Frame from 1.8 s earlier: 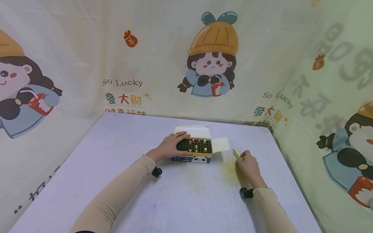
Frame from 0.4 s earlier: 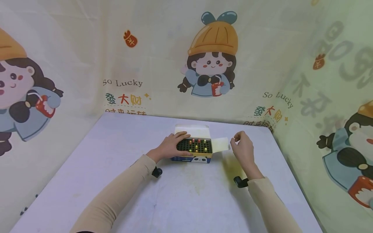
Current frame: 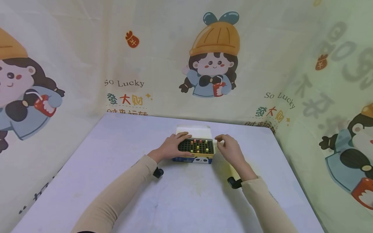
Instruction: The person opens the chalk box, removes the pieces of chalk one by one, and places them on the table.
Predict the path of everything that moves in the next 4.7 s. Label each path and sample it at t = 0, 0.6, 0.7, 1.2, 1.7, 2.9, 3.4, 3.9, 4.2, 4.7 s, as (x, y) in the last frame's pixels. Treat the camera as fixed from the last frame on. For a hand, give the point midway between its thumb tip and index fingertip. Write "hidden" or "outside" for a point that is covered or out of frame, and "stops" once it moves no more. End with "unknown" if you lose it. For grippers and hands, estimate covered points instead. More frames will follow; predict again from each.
right hand: (217, 142) (207, 152) (207, 152) (206, 152) (206, 151) (207, 147) (207, 149) (207, 152) (207, 152) (207, 148)

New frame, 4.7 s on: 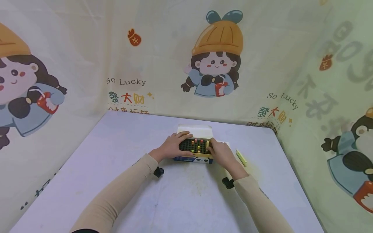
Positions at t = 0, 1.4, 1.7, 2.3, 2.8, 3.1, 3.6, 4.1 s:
pale yellow chalk stick: (207, 146) (207, 144) (206, 144) (206, 144) (210, 141) (212, 140) (219, 139) (226, 142)
right hand: (208, 148) (206, 147) (206, 149) (206, 148) (208, 139) (211, 139) (218, 137) (226, 141)

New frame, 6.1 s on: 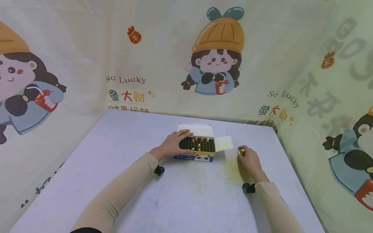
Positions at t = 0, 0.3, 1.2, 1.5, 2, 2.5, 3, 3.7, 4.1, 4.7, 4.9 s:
right hand: (241, 153) (242, 149) (201, 145) (200, 146) stops

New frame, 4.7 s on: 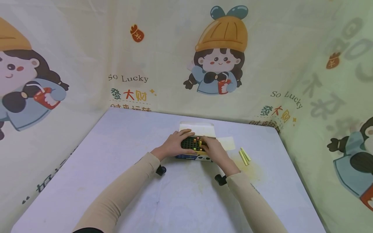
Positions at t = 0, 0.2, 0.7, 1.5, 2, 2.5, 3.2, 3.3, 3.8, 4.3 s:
bright yellow chalk stick: (200, 144) (200, 143) (200, 143) (200, 142) (200, 142) (200, 141) (201, 142) (201, 142) (202, 139) (201, 136)

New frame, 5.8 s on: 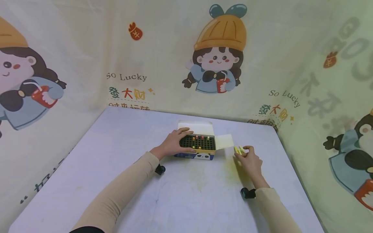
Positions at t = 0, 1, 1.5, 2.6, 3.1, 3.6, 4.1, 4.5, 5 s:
right hand: (241, 152) (242, 147) (232, 127) (198, 149) stops

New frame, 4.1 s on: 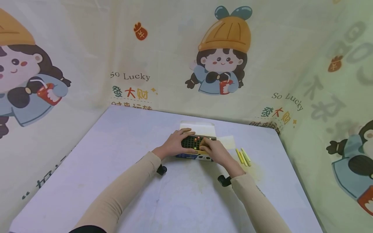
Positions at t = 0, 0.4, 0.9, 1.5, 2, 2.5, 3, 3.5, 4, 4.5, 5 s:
orange-yellow chalk stick: (201, 148) (201, 148) (201, 147) (201, 146) (201, 146) (200, 146) (200, 145) (201, 144) (202, 143) (203, 142) (204, 140)

